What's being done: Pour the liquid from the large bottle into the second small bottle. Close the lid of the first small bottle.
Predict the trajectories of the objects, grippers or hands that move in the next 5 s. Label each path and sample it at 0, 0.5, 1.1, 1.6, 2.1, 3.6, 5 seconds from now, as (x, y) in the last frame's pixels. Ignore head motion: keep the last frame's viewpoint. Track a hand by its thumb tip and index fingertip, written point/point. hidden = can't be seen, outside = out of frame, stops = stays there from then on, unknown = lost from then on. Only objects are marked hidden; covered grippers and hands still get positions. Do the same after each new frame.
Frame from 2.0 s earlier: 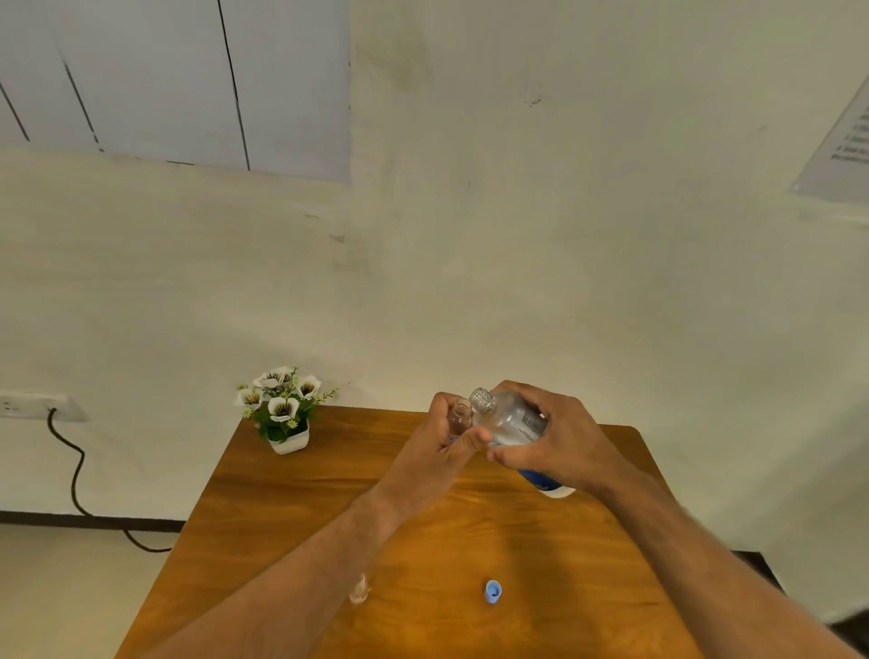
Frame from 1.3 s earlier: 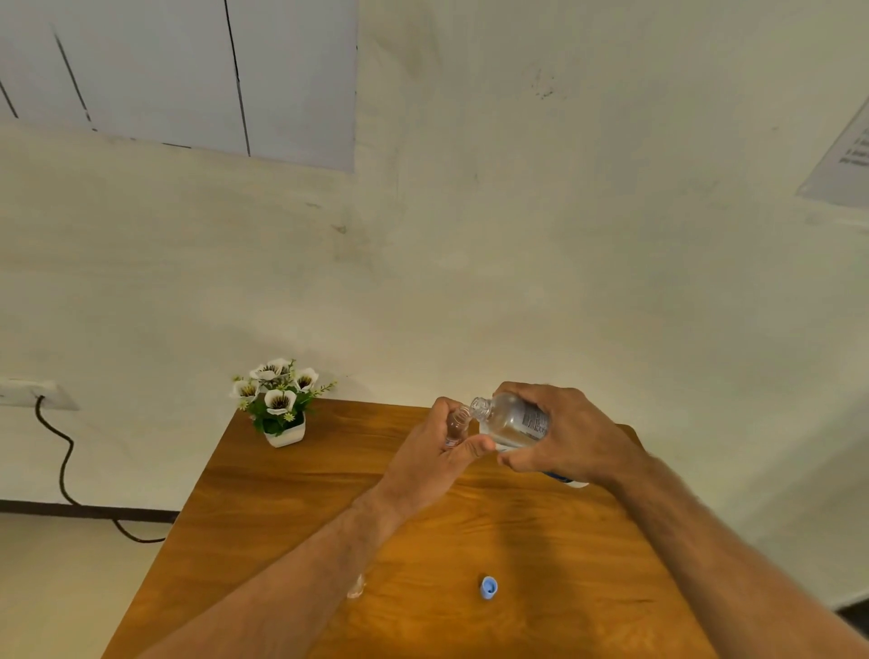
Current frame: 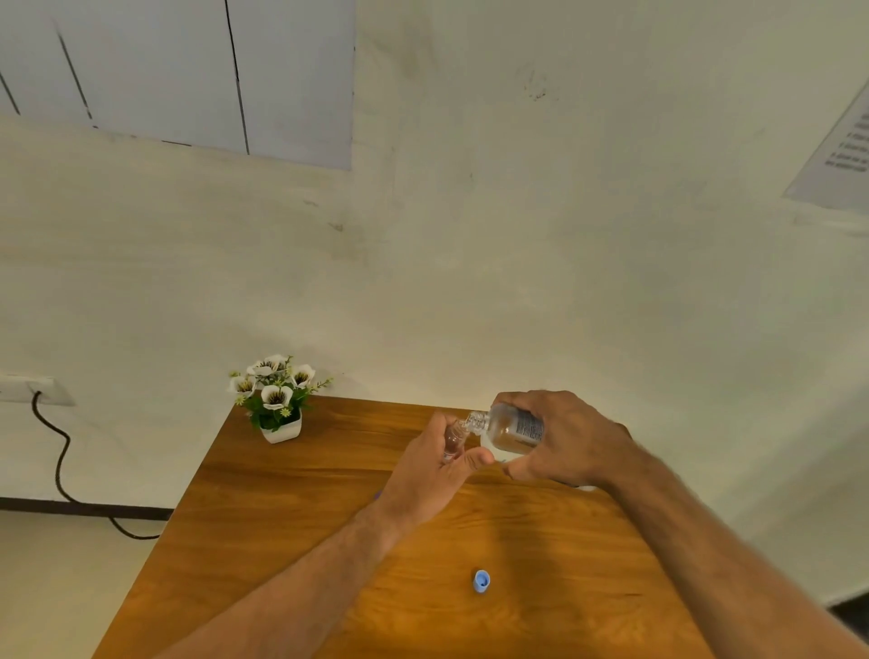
large clear bottle with blue label: (532, 438) (535, 441) (534, 452) (532, 457) (534, 467) (492, 475) (470, 471)
small clear bottle: (454, 439) (456, 444) (454, 456) (453, 461) (454, 469) (441, 519) (459, 571)
left hand: (495, 451)/(470, 440) (496, 459)/(471, 444) (496, 469)/(470, 456) (495, 476)/(470, 457) (497, 488)/(474, 466) (459, 527)/(457, 513) (478, 589)/(469, 557)
right hand: (504, 470)/(492, 400) (503, 474)/(494, 401) (503, 486)/(494, 408) (500, 491)/(491, 417) (504, 501)/(491, 439) (469, 481)/(499, 433) (451, 487)/(472, 446)

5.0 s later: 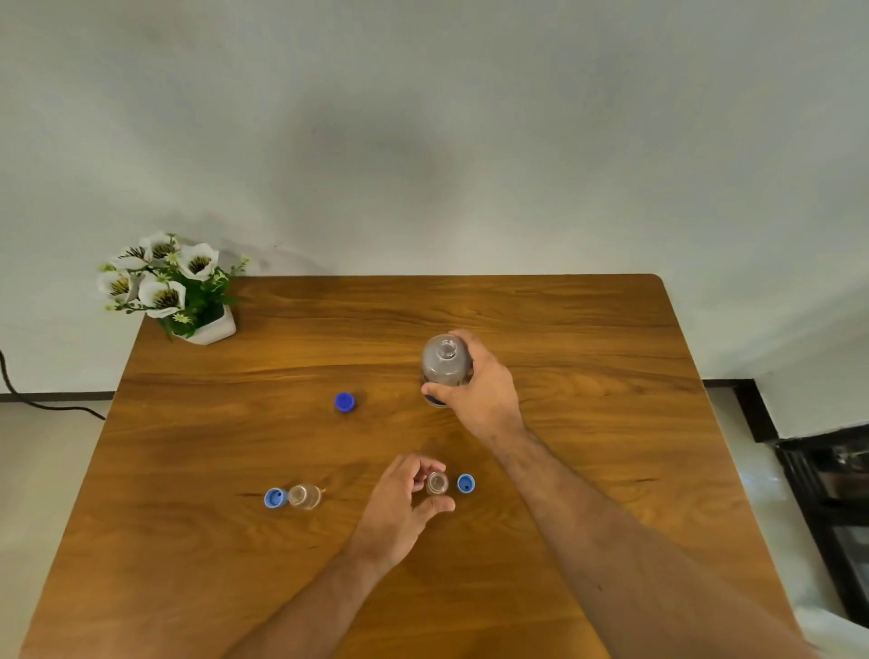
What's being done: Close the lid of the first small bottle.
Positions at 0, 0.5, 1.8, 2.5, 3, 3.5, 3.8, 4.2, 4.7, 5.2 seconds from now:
small clear bottle: (306, 496) (306, 496) (306, 496) (309, 493) (313, 412) (296, 279) (307, 254) (320, 221) (326, 157) (306, 157)
small light blue cap: (274, 499) (274, 499) (274, 499) (254, 487) (257, 399) (244, 213) (281, 191) (291, 136) (308, 57) (281, 32)
left hand: (457, 503)/(446, 469) (402, 498)/(417, 440) (283, 520)/(287, 465) (263, 492)/(270, 467) (274, 413)/(254, 390) (282, 251)/(228, 205) (320, 231)/(270, 172) (328, 175)/(275, 103) (304, 81)/outside (313, 37)/outside
right hand: (420, 392)/(447, 336) (447, 413)/(473, 334) (307, 513)/(308, 462) (296, 508)/(302, 479) (294, 435)/(303, 418) (260, 311)/(286, 263) (271, 281)/(299, 235) (263, 240)/(304, 201) (273, 176)/(303, 142) (257, 166)/(289, 157)

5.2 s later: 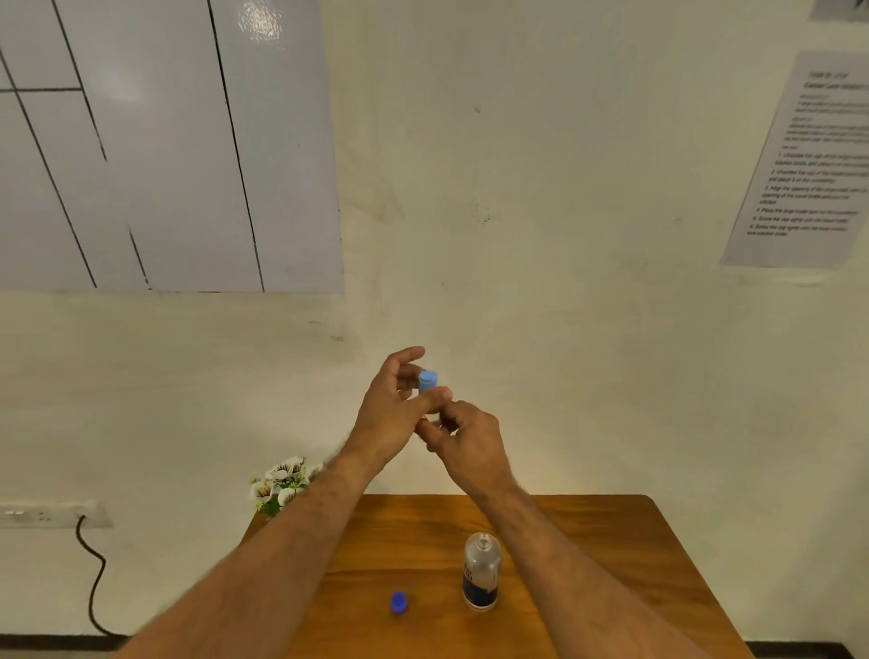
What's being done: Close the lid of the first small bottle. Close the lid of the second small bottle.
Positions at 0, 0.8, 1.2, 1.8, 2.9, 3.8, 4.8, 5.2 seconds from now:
small clear bottle: outside outside outside outside outside outside (536, 633) (516, 588)
small clear bottle: (430, 414) (429, 411) (433, 417) (422, 515) outside stops
small light blue cap: (428, 380) (428, 373) (437, 381) (416, 486) outside stops
small light blue cap: outside outside outside outside outside outside outside (482, 591)
left hand: (442, 385)/(425, 348) (452, 379)/(436, 360) (451, 384)/(448, 373) (427, 499)/(423, 477) (327, 636)/(333, 622) (436, 628)/(446, 619) outside (491, 581)/(493, 566)
right hand: (415, 418)/(421, 414) (414, 418)/(419, 401) (422, 429)/(422, 414) (408, 525)/(412, 501) outside/(378, 639) outside/(482, 632) (530, 652)/(532, 613) (511, 608)/(511, 572)

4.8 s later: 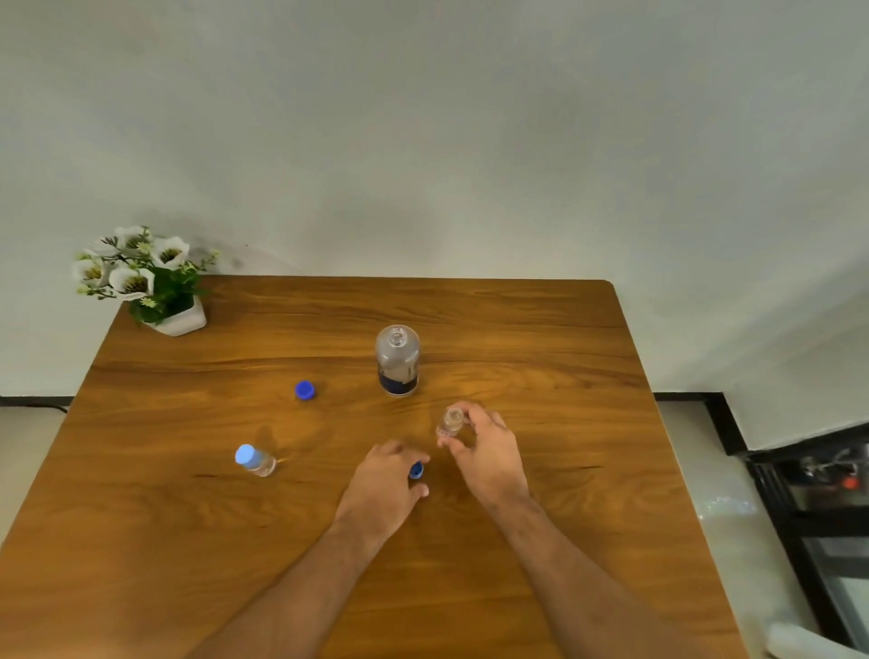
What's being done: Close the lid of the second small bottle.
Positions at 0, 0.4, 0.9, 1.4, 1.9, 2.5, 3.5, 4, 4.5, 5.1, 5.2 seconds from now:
small clear bottle: (451, 423) (430, 387) (349, 184) (293, 131) (272, 138) (284, 114) (288, 140) (277, 137) (292, 128) (392, 327) (400, 361)
small light blue cap: (415, 470) (384, 393) (260, 98) (259, 28) (235, 31) (233, 3) (236, 36) (225, 32) (238, 15) (393, 300) (409, 335)
left hand: (428, 482)/(429, 449) (396, 384)/(403, 365) (304, 121)/(267, 91) (297, 75)/(272, 15) (287, 71)/(279, 9) (288, 52)/outside (294, 82)/outside (300, 69)/(265, 30) (287, 43)/(277, 26) (344, 282)/(364, 260) (340, 314)/(359, 302)
right hand: (442, 439)/(450, 404) (421, 406)/(427, 370) (332, 217)/(349, 175) (280, 163)/(299, 110) (263, 165)/(282, 115) (277, 148)/(294, 91) (289, 178)/(287, 113) (260, 180)/(280, 138) (296, 175)/(293, 122) (382, 335)/(387, 316) (398, 367)/(398, 359)

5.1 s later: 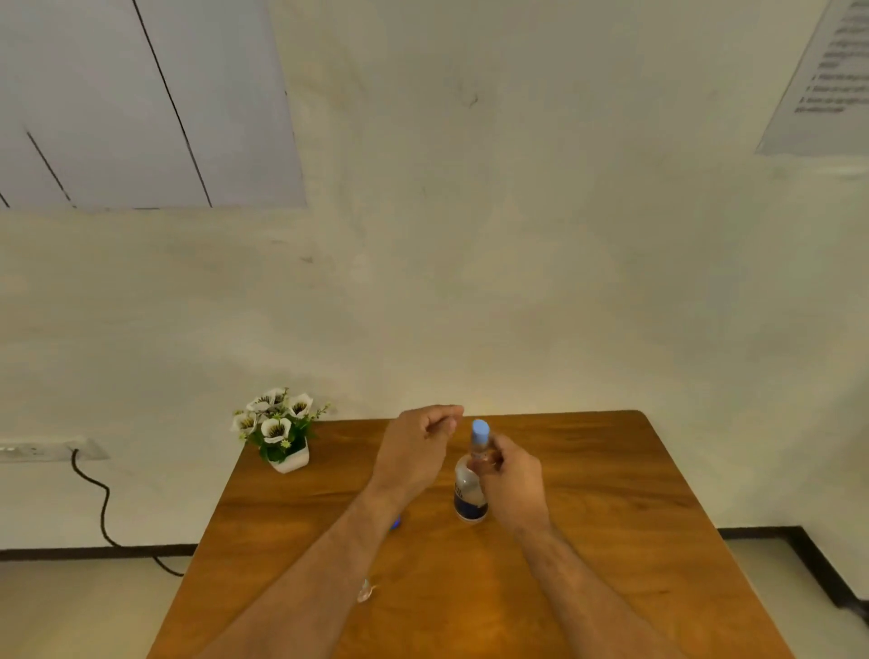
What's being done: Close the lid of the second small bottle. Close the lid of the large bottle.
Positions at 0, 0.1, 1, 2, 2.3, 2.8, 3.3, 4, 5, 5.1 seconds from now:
large clear bottle with blue label: (468, 490) (468, 490) (468, 490) (473, 481) (471, 472) (447, 367) (430, 274) (423, 270) (429, 289) (431, 290)
dark blue bottle cap: (396, 523) (396, 523) (396, 523) (411, 461) (416, 442) (420, 299) (415, 178) (415, 172) (425, 209) (429, 208)
small clear bottle: (481, 452) (486, 480) (483, 592) stops
small light blue cap: (481, 432) (491, 459) (484, 580) stops
left hand: (454, 421)/(464, 405) (448, 444)/(459, 434) (450, 566)/(450, 549) (423, 497)/(423, 496) (414, 429)/(418, 428) (419, 285)/(412, 286) (436, 187)/(426, 181) (444, 190)/(439, 158) (422, 222)/(441, 175) (431, 235)/(443, 181)
right hand: (471, 460)/(473, 445) (482, 487)/(483, 480) (499, 611)/(484, 571) (451, 510)/(478, 462) (451, 498)/(470, 454) (418, 380)/(454, 335) (397, 283)/(443, 233) (391, 272)/(435, 228) (398, 293)/(440, 250) (400, 295)/(440, 253)

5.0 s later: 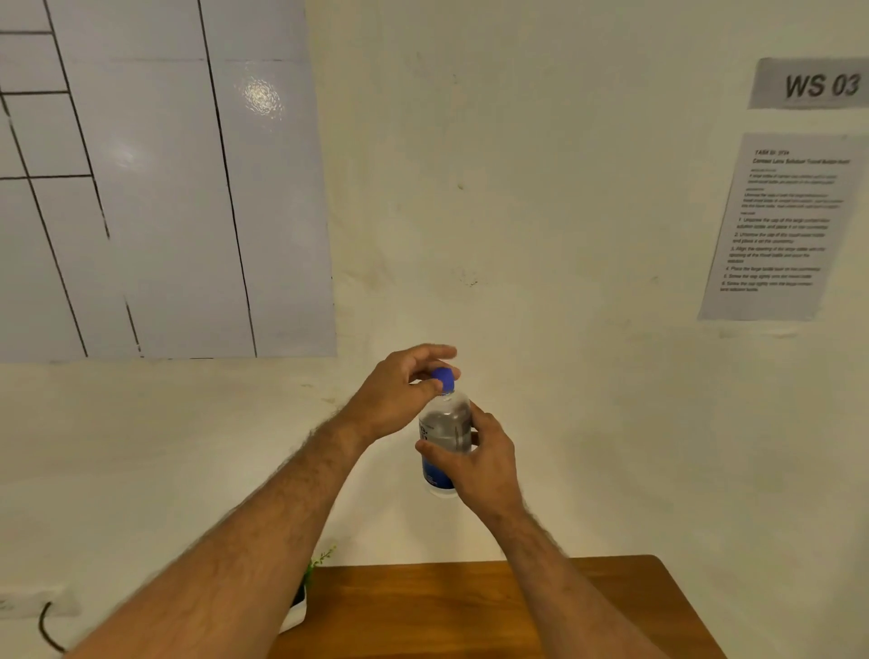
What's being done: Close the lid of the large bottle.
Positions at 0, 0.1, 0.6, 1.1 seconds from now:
large clear bottle with blue label: (444, 439) (445, 439) (451, 448) (441, 548)
dark blue bottle cap: (443, 379) (445, 378) (454, 390) (439, 506)
left hand: (438, 384)/(452, 348) (445, 394)/(454, 352) (458, 436)/(448, 393) (445, 551)/(433, 503)
right hand: (417, 441)/(450, 402) (418, 443)/(451, 404) (433, 448)/(456, 410) (420, 555)/(440, 511)

